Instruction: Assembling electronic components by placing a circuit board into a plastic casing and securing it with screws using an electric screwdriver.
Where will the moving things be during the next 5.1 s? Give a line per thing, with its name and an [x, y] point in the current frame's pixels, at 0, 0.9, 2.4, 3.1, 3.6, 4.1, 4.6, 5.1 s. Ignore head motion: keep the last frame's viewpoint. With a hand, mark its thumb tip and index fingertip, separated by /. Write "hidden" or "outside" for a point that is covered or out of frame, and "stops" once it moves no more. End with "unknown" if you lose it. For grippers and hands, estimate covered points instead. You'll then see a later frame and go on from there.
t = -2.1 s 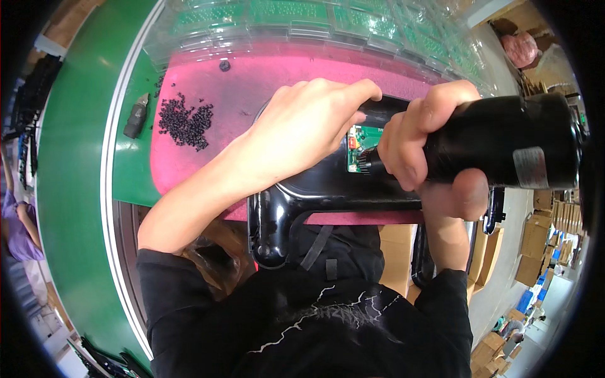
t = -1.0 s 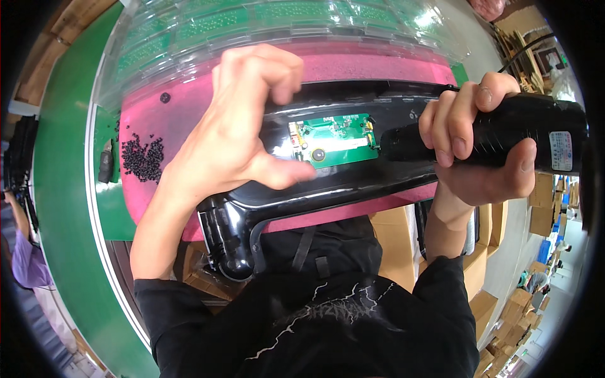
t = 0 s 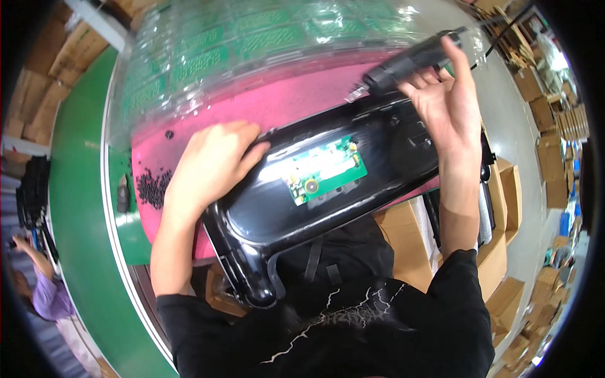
black electric screwdriver: [411, 62] [387, 74] stops
black plastic casing with circuit board: [331, 180] hidden [105, 320] stops
black plastic casing: hidden [443, 212] [420, 181] [354, 186] [351, 188] [328, 183] stops
green circuit board: hidden hidden hidden [138, 16] [142, 6] [234, 104] [336, 198] [316, 186]
left hand: [260, 148]/[249, 139] [54, 322]/[62, 303] [310, 157]/[310, 103] [281, 157]/[281, 148] [284, 156]/[284, 145] [209, 133]/[178, 78] [286, 206]/[285, 159] [279, 222]/[273, 179]
right hand: [445, 39]/[423, 46] [398, 230]/[408, 224] [510, 195]/[498, 197] [175, 21]/[172, 3] [163, 12]/outside [310, 75]/[265, 65] [384, 196]/[380, 149] [364, 192]/[359, 151]

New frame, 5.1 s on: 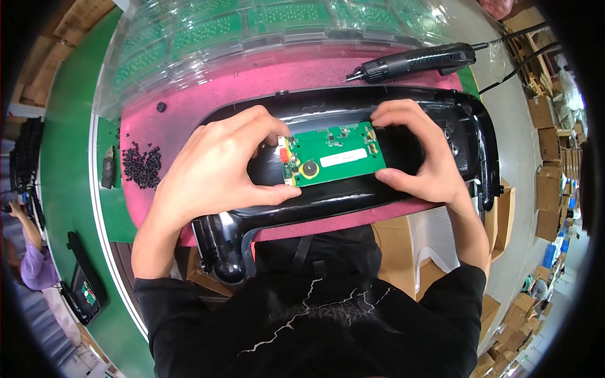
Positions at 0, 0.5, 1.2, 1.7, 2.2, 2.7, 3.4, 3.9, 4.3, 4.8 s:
black electric screwdriver: [416, 62] [416, 62] [416, 62] [416, 62] [416, 62] [392, 20] [379, 55] [385, 58] [376, 55] [407, 41]
green circuit board: [331, 154] [323, 153] [323, 150] [332, 147] [325, 126] stops
left hand: [280, 190]/[282, 140] [276, 185]/[275, 134] [277, 182]/[276, 130] [283, 176]/[277, 124] [161, 117]/[154, 108] [153, 125]/[157, 122] [274, 113]/[273, 98] [294, 116]/[286, 100] [288, 112]/[287, 98] [285, 144]/[290, 91]
right hand: [380, 173]/[382, 126] [374, 169]/[372, 129] [373, 168]/[370, 126] [377, 167]/[372, 124] [466, 70]/[469, 48] outside [491, 25]/[452, 6] [508, 64]/[474, 28] [494, 54]/[456, 20] [495, 36]/outside

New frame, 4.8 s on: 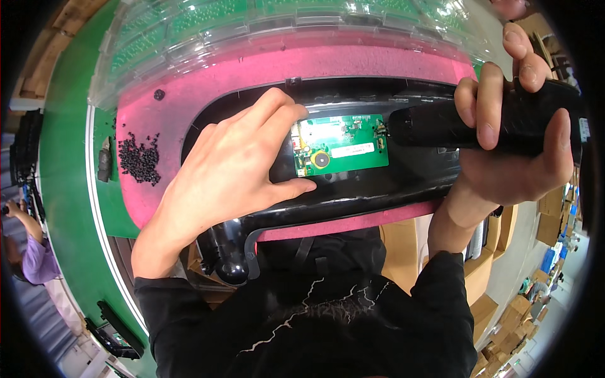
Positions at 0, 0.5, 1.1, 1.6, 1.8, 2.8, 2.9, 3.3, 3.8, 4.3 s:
black electric screwdriver: [482, 123] [445, 97] [454, 83] [476, 312] outside [453, 187] [452, 187] [412, 189] [304, 178] [281, 114]
left hand: [295, 181]/[301, 117] [289, 175]/[295, 118] [291, 174]/[295, 121] [301, 172]/[297, 109] [310, 199]/[323, 165] [302, 154]/[303, 141] [304, 159]/[303, 144] [291, 152]/[294, 138] [275, 116]/[256, 124] [284, 143]/[280, 135]
right hand: [571, 145]/[532, 63] [554, 125]/[491, 37] [500, 68]/[440, 23] unknown

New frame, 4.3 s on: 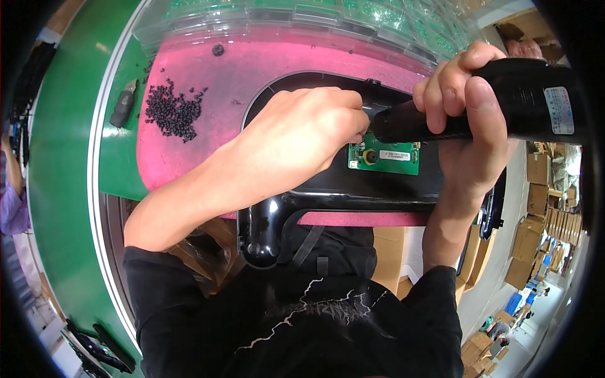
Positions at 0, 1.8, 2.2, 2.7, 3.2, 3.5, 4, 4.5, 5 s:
black electric screwdriver: [482, 109] [497, 163] [492, 170] [497, 170] [494, 182] [515, 177] [518, 170] [496, 105] [500, 129]
black plastic casing: [373, 165] [373, 165] [373, 165] [373, 165] [373, 165] [373, 165] [373, 165] [373, 165] [407, 169]
left hand: [352, 134]/[349, 126] [368, 124]/[357, 114] [366, 137]/[362, 123] [351, 154]/[351, 138] [374, 173]/[386, 145] [338, 173]/[376, 119] [335, 168]/[375, 120] [347, 98]/[364, 64] [319, 100]/[330, 86]
right hand: [482, 90]/[463, 51] [496, 182]/[482, 121] [467, 185]/[464, 120] [520, 182]/[499, 125] [556, 244]/[564, 186] [540, 191]/[532, 149] [523, 171]/[511, 131] [538, 133]/[520, 110] unknown

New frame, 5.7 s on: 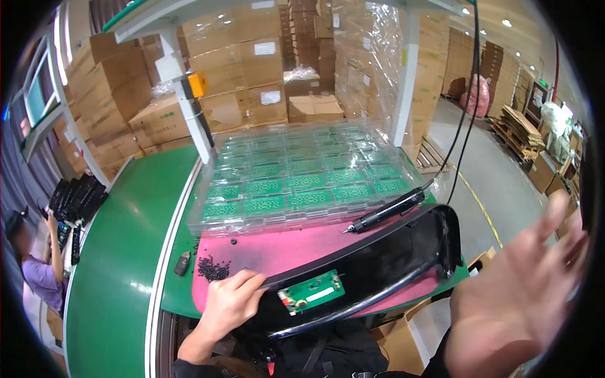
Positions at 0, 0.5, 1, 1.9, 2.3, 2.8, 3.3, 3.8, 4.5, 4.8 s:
black plastic casing: [340, 282] [142, 260] [110, 278] hidden hidden hidden hidden hidden hidden hidden
green circuit board: [311, 292] [139, 263] [111, 285] hidden hidden hidden hidden hidden hidden hidden
clear plastic tray: [302, 175] [302, 175] [297, 178] [412, 84] [558, 240] [532, 332] hidden hidden hidden hidden
white foam wrapping sheets: [430, 326] [430, 326] [430, 326] [430, 326] [430, 326] [430, 326] [430, 326] [430, 326] [466, 333] [529, 306]
left hand: [262, 289]/[264, 278] [134, 309]/[132, 294] [104, 294]/[112, 287] [217, 287]/[207, 277] [376, 313]/[374, 311] [395, 297]/[402, 293] [397, 296]/[401, 295] [390, 299]/[395, 297] [394, 310]/[396, 309] [397, 313]/[401, 312]
right hand: outside/[563, 249] outside/[408, 360] [352, 216]/[351, 198] [489, 76]/[503, 78] unknown

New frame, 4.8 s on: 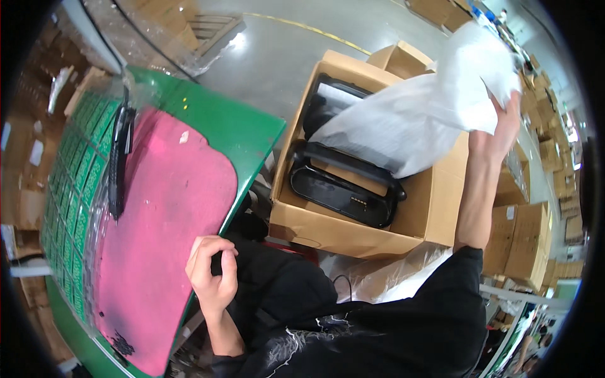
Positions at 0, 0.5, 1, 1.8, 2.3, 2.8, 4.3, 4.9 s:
white foam wrapping sheets: [435, 104] [360, 196] [328, 225] [517, 247] [430, 311] [440, 313] hidden hidden
black plastic casing: [345, 161] [345, 161] [345, 161] [345, 161] [345, 161] [349, 163] [126, 302] [123, 299]
green circuit board: hidden hidden [91, 215] [91, 215] [91, 215] [91, 215] [91, 215] [68, 246]
left hand: [228, 247]/[226, 245] [243, 250]/[242, 246] [265, 248]/[259, 240] [243, 254]/[241, 253] [238, 246]/[239, 245] [225, 250]/[227, 247] [123, 278]/[118, 275] [89, 289]/[69, 283]
right hand: [514, 89]/[501, 70] [355, 173]/[361, 160] [367, 145]/[375, 125] [517, 241]/[523, 242] [421, 306]/[412, 309] [359, 180]/[364, 184] [85, 226]/[73, 218] [68, 238]/[62, 244]

